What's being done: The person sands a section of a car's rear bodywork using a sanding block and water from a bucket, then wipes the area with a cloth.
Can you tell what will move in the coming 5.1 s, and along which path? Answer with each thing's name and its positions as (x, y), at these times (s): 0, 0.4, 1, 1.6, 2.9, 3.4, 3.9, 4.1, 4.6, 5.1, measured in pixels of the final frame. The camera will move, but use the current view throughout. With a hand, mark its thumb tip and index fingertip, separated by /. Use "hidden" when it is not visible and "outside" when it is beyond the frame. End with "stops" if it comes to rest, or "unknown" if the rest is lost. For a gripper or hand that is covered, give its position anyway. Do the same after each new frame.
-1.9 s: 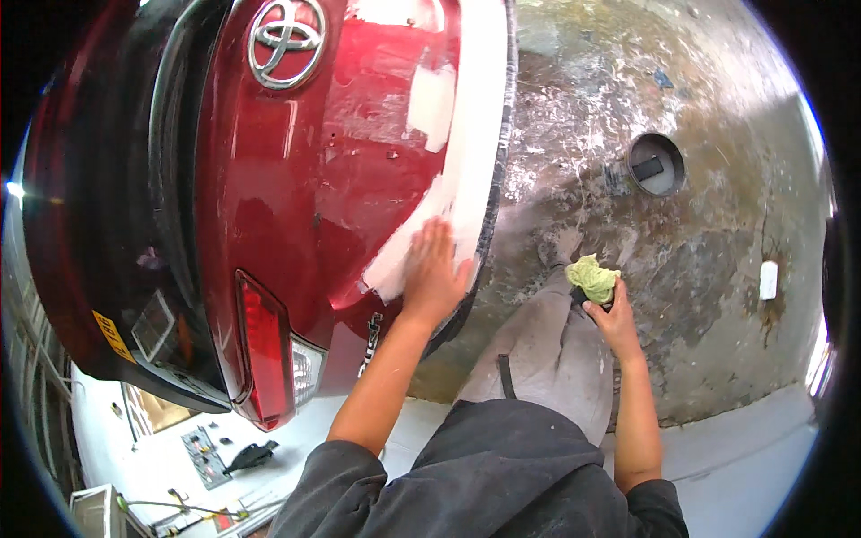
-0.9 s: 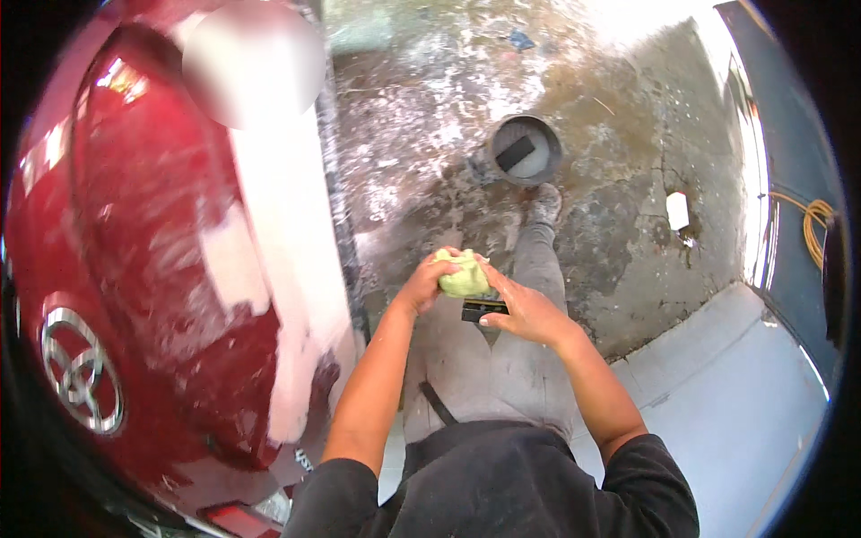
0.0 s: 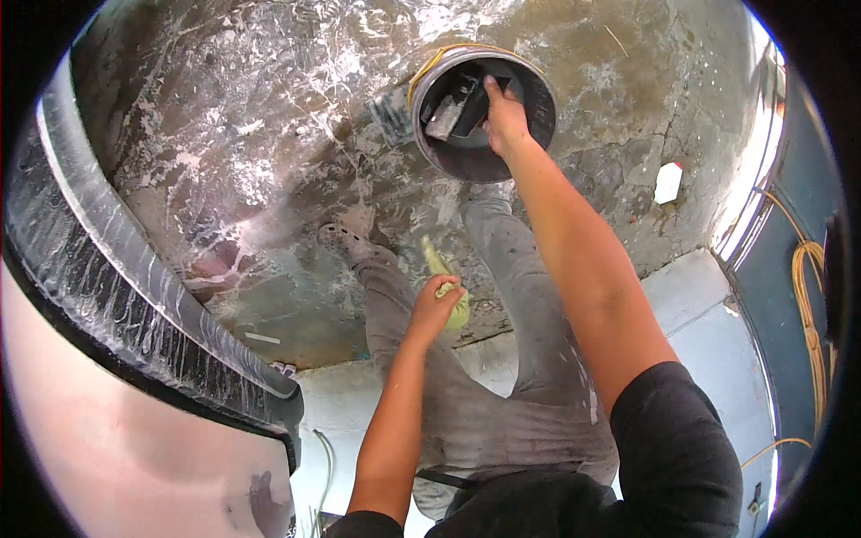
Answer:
yellow-green cloth: (451, 293) (460, 313) (444, 314) outside outside outside outside outside outside outside
flat black sanding block: (474, 110) (479, 106) (580, 117) hidden outside outside outside outside outside outside
black sandpaper sheet: (474, 110) (477, 109) (536, 141) outside outside outside outside outside outside outside
left hand: (463, 289)/(457, 281) (459, 297)/(458, 296) (446, 333)/(443, 313) outside outside outside outside outside outside outside
right hand: (484, 76)/(494, 89) (474, 85)/(474, 84) (563, 143)/(568, 125) unknown

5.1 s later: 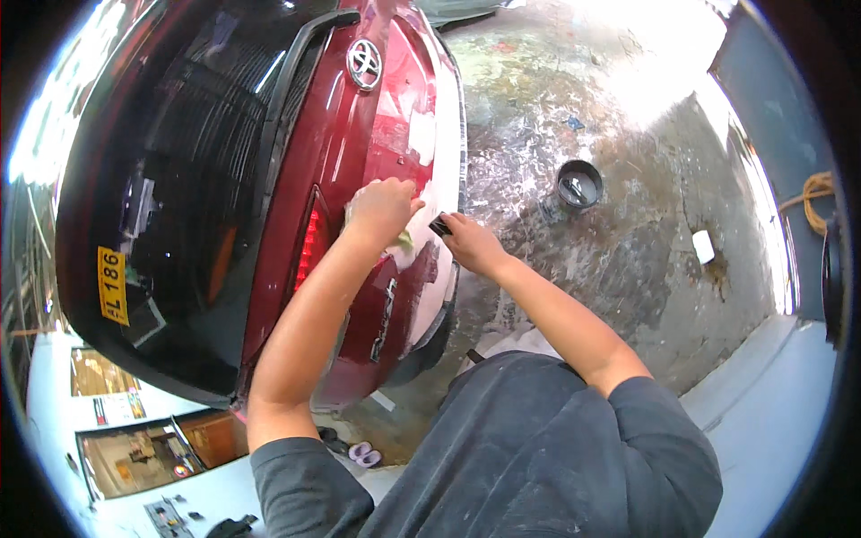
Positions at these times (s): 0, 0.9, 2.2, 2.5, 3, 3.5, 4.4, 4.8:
yellow-green cloth: (402, 241) (368, 264) (357, 183) (363, 174) (372, 181) (365, 183) (365, 177) (362, 186)
flat black sanding block: (441, 226) (425, 220) (437, 200) hidden hidden hidden hidden hidden
black sandpaper sheet: (441, 226) (425, 220) (437, 200) hidden hidden hidden hidden hidden
left hand: (430, 207)/(415, 192) (380, 240)/(379, 227) (386, 218)/(385, 217) (392, 214)/(392, 210) (398, 231)/(410, 216) (395, 228)/(405, 213) (399, 221)/(407, 209) (393, 225)/(400, 214)
right hand: (452, 237)/(450, 213) (427, 237)/(421, 219) (426, 230)/(417, 217) (425, 234)/(419, 219) (426, 244)/(419, 230) (425, 247)/(420, 236) (429, 237)/(425, 226) (412, 253)/(408, 241)

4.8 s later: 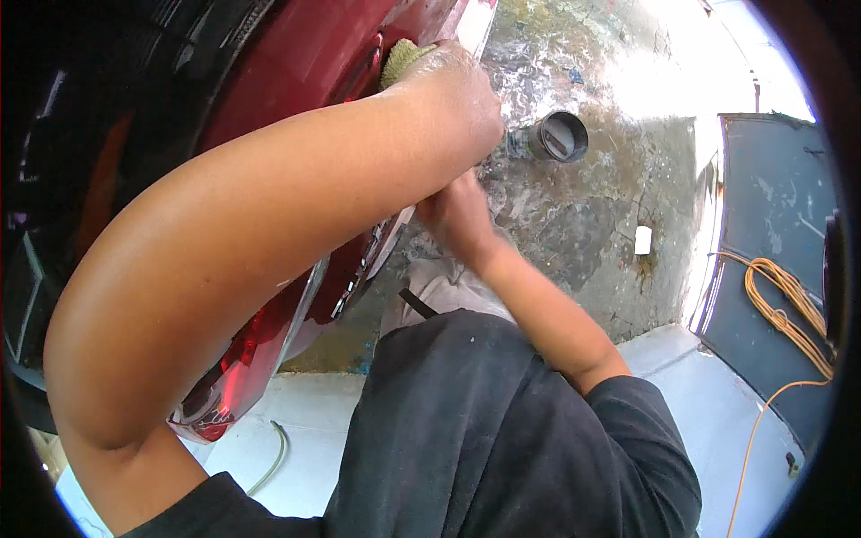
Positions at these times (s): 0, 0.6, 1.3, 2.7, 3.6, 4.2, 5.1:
yellow-green cloth: (402, 61) (410, 56) (417, 48) (409, 38) (377, 51) (369, 53) (362, 51)
left hand: (441, 146)/(449, 130) (449, 150)/(459, 132) (445, 134)/(451, 123) (465, 113)/(462, 108) (446, 122)/(442, 117) (440, 123)/(439, 120) (438, 119)/(435, 114)
right hand: (419, 177)/(418, 158) (431, 173)/(430, 156) (433, 168)/(428, 148) (453, 145)/(445, 126) (448, 146)/(444, 122) (445, 146)/(440, 122) (418, 166)/(415, 139)

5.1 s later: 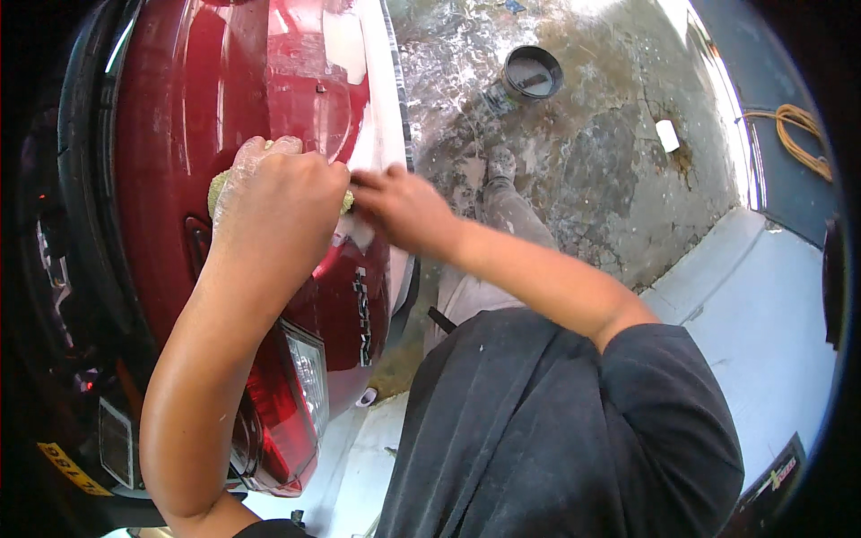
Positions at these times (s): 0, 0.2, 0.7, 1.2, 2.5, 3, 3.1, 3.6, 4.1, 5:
yellow-green cloth: (222, 192) (233, 177) (235, 178) (238, 197) (211, 175) (213, 169) (202, 185) (213, 170) (216, 169) (227, 160)
left hand: (321, 192)/(317, 190) (331, 188)/(323, 184) (329, 198)/(326, 194) (322, 234)/(318, 234) (314, 150)/(315, 147) (316, 149)/(318, 143) (309, 157)/(309, 151) (315, 160)/(316, 151) (321, 158)/(323, 152) (329, 169)/(327, 152)
right hand: (367, 210)/(350, 190) (378, 177)/(364, 159) (370, 195)/(355, 176) (365, 227)/(350, 209) (383, 171)/(360, 155) (382, 170)/(362, 153) (370, 203)/(350, 187) (374, 180)/(354, 161) (381, 172)/(364, 158) (383, 176)/(366, 159)

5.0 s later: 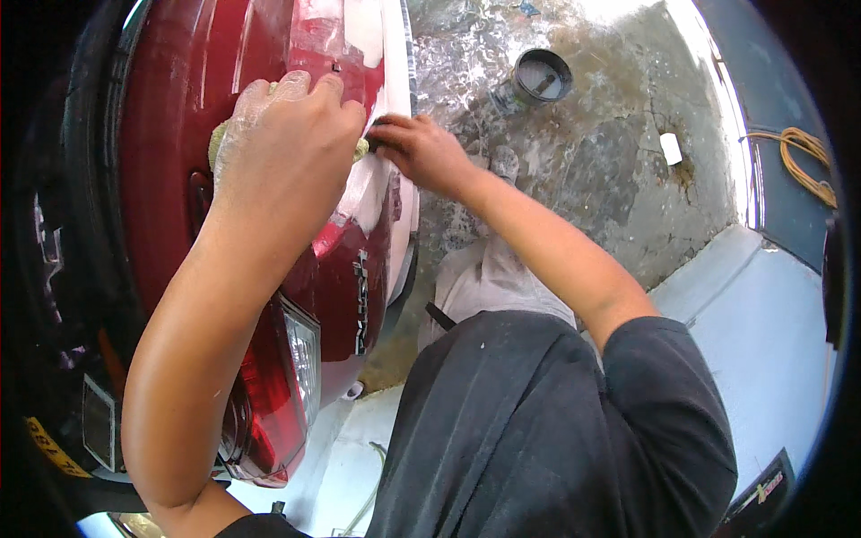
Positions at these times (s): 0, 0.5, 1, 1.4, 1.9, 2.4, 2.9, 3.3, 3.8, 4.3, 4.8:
yellow-green cloth: (221, 143) (319, 158) (351, 226) (450, 91) (531, 94) (532, 89) (532, 83) (522, 77) (220, 117) (271, 119) (296, 110)
flat black sanding block: (375, 137) (378, 137) (517, 173) (531, 180) (535, 173) (527, 156) (541, 144) (496, 143) (365, 154) hidden hidden
black sandpaper sheet: (375, 137) (378, 137) (517, 173) (531, 180) (535, 173) (527, 156) (541, 144) (496, 143) (365, 154) hidden hidden
left hand: (321, 155)/(320, 138) (297, 158)/(291, 120) (359, 233)/(353, 201) (455, 93)/(452, 78) (534, 94)/(527, 88) (513, 109)/(503, 106) (544, 76)/(535, 75) (530, 72)/(515, 67) (305, 158)/(302, 150) (332, 167)/(332, 137) (344, 183)/(350, 148)
right hand: (373, 169)/(357, 151) (387, 152)/(378, 135) (512, 177)/(506, 168) (524, 171)/(518, 169) (528, 159)/(524, 166) (524, 149)/(518, 157) (539, 124)/(538, 130) (498, 80)/(483, 76) (375, 176)/(359, 154) (361, 224)/(337, 200) (367, 192)/(354, 177)

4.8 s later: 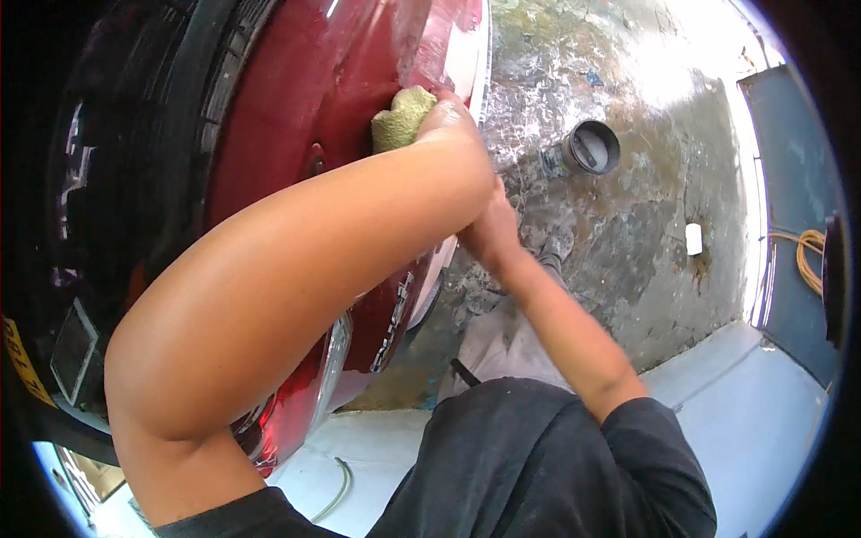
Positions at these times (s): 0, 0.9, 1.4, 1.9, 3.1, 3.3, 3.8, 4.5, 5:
yellow-green cloth: (402, 118) (428, 114) (439, 115) (426, 117) (401, 139) (399, 137) (383, 142) (377, 145) (371, 146)
left hand: (430, 204)/(439, 173) (469, 228)/(466, 206) (471, 218)/(466, 199) (438, 157)/(429, 139) (426, 230)/(432, 221) (428, 228)/(433, 218) (413, 231)/(417, 220) (403, 228)/(406, 217) (399, 232)/(400, 220)
right hand: (437, 218)/(430, 201) (439, 233)/(439, 219) (447, 224)/(447, 212) (439, 229)/(435, 217) (426, 254)/(417, 228) (430, 238)/(422, 210) (428, 250)/(416, 230) (432, 265)/(414, 242) (433, 262)/(415, 241)

